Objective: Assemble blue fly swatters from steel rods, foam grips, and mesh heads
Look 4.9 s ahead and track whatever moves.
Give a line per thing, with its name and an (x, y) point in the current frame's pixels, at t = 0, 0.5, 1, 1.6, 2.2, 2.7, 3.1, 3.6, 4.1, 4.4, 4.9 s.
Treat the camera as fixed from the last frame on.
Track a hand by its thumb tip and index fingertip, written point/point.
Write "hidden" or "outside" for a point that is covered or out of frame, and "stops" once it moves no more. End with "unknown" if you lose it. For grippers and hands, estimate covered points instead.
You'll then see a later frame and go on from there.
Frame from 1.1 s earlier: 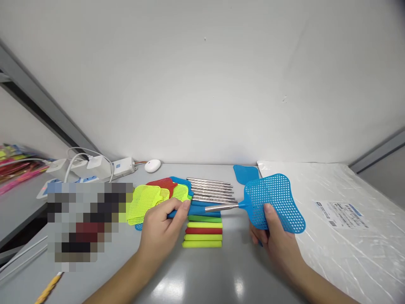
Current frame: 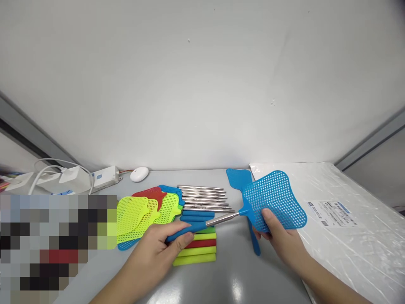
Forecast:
blue telescopic fly swatter: (234, 215) (262, 226) (265, 191) (260, 203) (256, 204) (256, 202) (253, 203) (243, 214) stops
steel rod: hidden hidden hidden hidden hidden hidden hidden hidden (199, 187) (197, 176) (172, 186)
left hand: (192, 235)/(194, 241) (221, 278)/(236, 247) (192, 244)/(203, 238) (190, 243)/(201, 240) (195, 250)/(205, 248) (196, 252)/(204, 252) (200, 262)/(197, 270) (197, 266)/(185, 272) (194, 256)/(186, 265) (188, 238)/(177, 250) (176, 223)/(171, 230)
right hand: (261, 211)/(261, 235) (240, 251)/(229, 252) (267, 200)/(279, 211) (258, 207)/(269, 225) (256, 208)/(267, 226) (256, 205)/(265, 223) (247, 206)/(258, 219) (212, 191)/(213, 195) (204, 188)/(207, 189) (202, 181)/(201, 179) (170, 193)/(177, 194)

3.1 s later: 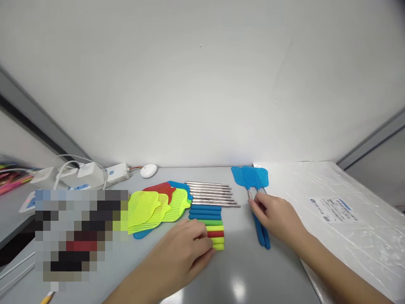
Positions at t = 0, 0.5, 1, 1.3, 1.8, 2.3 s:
blue telescopic fly swatter: (259, 197) (250, 206) stops
steel rod: hidden hidden (205, 183) (203, 172) (180, 181) (152, 209)
left hand: (210, 248)/(207, 255) (207, 252)/(196, 257) (204, 244)/(196, 251) (198, 228)/(189, 238) (187, 214)/(182, 220) (195, 237)/(189, 246)
right hand: (252, 200)/(263, 212) (218, 186)/(220, 190) (210, 184)/(213, 185) (208, 177)/(208, 175) (179, 187)/(185, 189) (150, 223)/(147, 207)

